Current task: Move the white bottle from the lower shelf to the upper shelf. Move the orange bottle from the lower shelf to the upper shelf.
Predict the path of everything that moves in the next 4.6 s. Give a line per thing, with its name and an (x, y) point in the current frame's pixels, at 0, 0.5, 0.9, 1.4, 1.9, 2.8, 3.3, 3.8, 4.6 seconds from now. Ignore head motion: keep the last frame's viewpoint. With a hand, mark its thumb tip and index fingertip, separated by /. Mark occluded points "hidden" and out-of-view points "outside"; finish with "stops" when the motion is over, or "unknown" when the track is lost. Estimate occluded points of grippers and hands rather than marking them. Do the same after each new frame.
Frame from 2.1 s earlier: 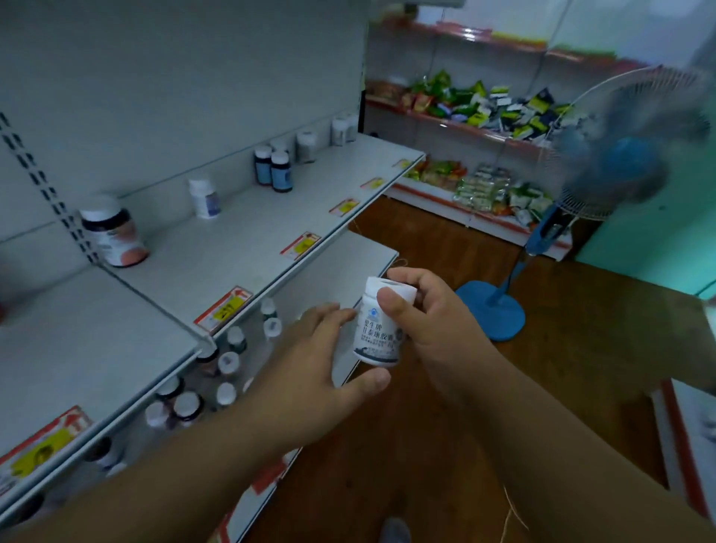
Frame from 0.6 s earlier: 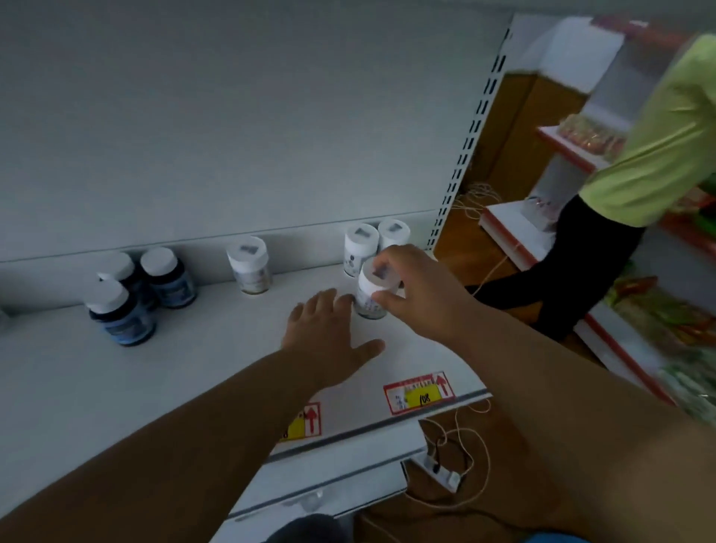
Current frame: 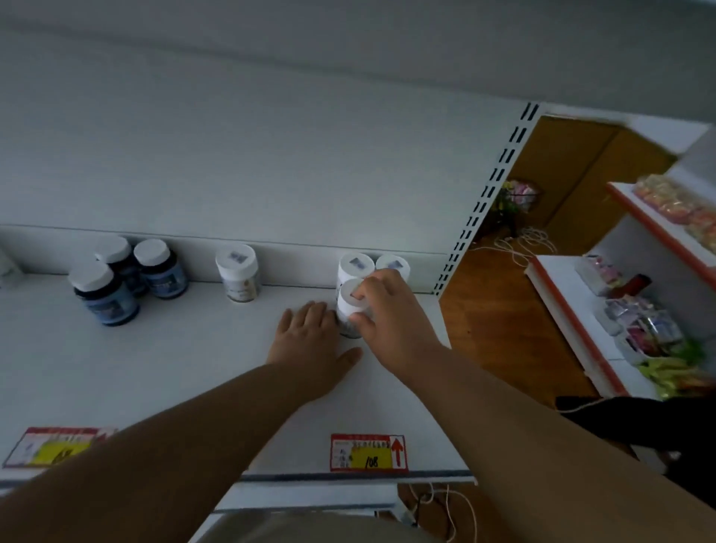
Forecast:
left hand: (360, 344)/(334, 305) (301, 435)/(253, 384) outside unknown
right hand: (355, 316)/(358, 296) (296, 388)/(306, 347) outside unknown

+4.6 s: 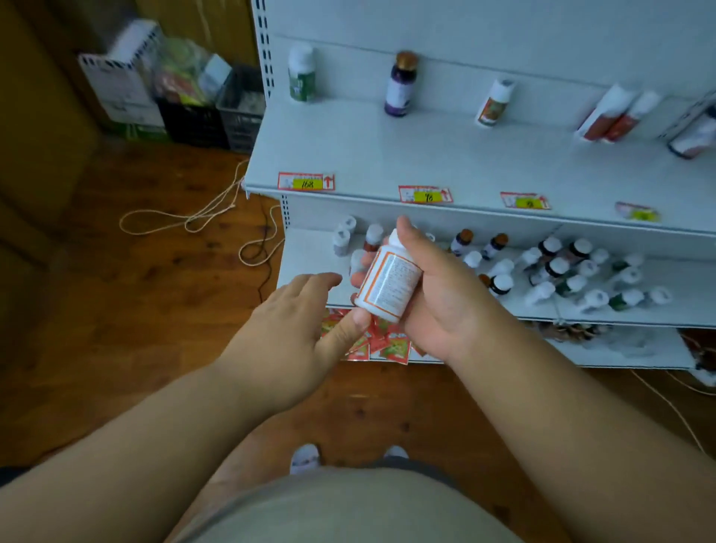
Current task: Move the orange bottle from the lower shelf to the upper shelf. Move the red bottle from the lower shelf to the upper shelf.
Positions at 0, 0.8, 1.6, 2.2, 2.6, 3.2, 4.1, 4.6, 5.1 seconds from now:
small bottle with orange label: (389, 280) (621, 209) (554, 115) (518, 105) stops
red-label bottle with white cap: (358, 263) (358, 263) (358, 263) (358, 263) (358, 263) (358, 263) (358, 263) (360, 259) (359, 297)
left hand: (367, 313)/(343, 270) (659, 231)/(581, 198) (541, 132)/(528, 93) (514, 117)/(519, 70) (516, 123)/(513, 80) (499, 216)/(491, 174) (345, 292)/(341, 260) (343, 289)/(337, 264) (353, 314)/(337, 276)
right hand: (391, 220)/(373, 237) (656, 133)/(608, 178) (542, 99)/(561, 93) (512, 111)/(526, 93) (530, 119)/(554, 99) (537, 149)/(547, 131) (352, 287)/(362, 269) (350, 265)/(372, 241) (344, 281)/(360, 280)

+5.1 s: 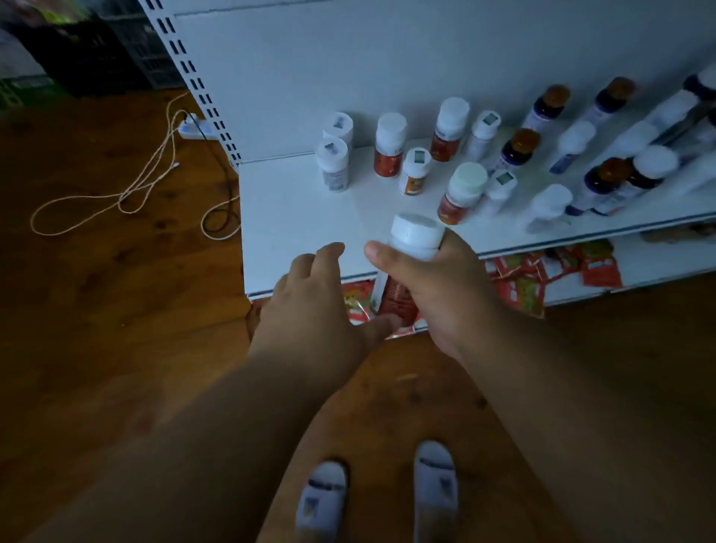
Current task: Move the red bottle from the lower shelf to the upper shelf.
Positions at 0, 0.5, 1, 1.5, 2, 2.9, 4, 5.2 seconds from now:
red-label bottle with white cap: (403, 269) hidden hidden hidden outside outside stops
white bottle with grey-printed label: (332, 163) (332, 163) (332, 163) (332, 163) (332, 163) (332, 163) (332, 163) (336, 233)

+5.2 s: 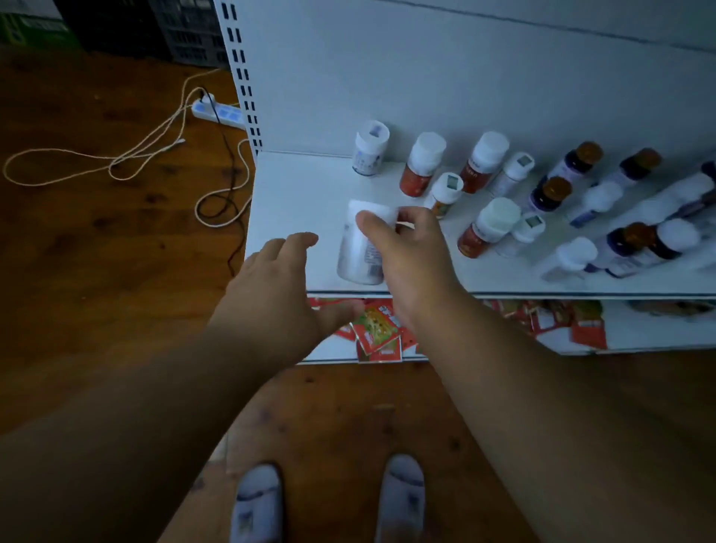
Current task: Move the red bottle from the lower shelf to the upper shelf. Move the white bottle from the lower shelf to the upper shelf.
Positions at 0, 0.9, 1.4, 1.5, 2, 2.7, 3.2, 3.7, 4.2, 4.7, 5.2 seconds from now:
white bottle with grey-printed label: (365, 243) hidden hidden hidden hidden outside outside outside outside hidden hidden

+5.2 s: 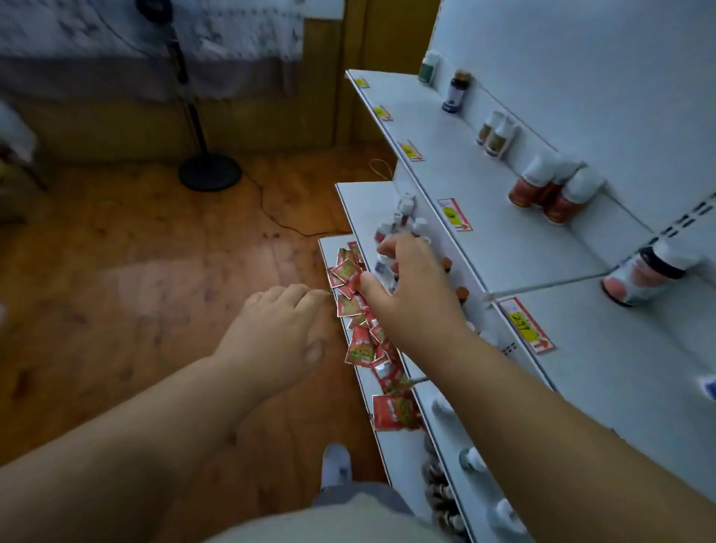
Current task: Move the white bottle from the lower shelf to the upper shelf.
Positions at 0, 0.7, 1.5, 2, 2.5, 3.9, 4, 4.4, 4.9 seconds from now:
white bottle with grey-printed label: (405, 206) (405, 206) (405, 206) (406, 204) (405, 212) (333, 180) (349, 194) (431, 320) outside
left hand: (324, 344)/(323, 299) (272, 155)/(282, 137) (304, 137)/(318, 131) (350, 176)/(360, 167) (350, 186)/(360, 177) (263, 100)/(313, 124) (280, 111)/(335, 136) (353, 194)/(426, 247) outside
right hand: (362, 270)/(374, 248) (305, 150)/(319, 143) (322, 139)/(335, 139) (383, 181)/(394, 186) (391, 189)/(397, 190) (308, 69)/(327, 102) (325, 78)/(347, 113) (438, 189)/(448, 217) outside

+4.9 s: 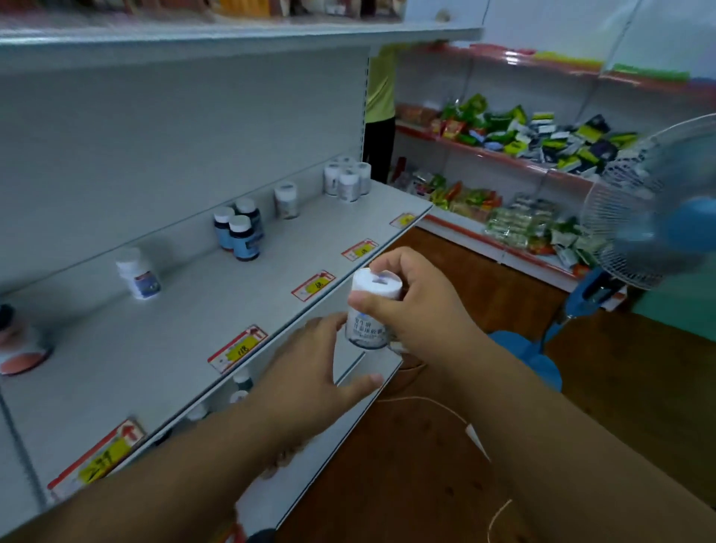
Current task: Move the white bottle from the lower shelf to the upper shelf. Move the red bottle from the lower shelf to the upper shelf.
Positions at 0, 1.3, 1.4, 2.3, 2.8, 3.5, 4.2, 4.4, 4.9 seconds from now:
white bottle with grey-printed label: (371, 308) (368, 183) (370, 181) hidden hidden hidden hidden hidden hidden
left hand: (388, 372)/(358, 306) (385, 206)/(354, 197) (386, 204)/(355, 196) (354, 358)/(310, 372) outside unknown
right hand: (350, 297)/(371, 277) (364, 193)/(365, 179) (367, 193)/(366, 177) (314, 308)/(287, 297) outside unknown

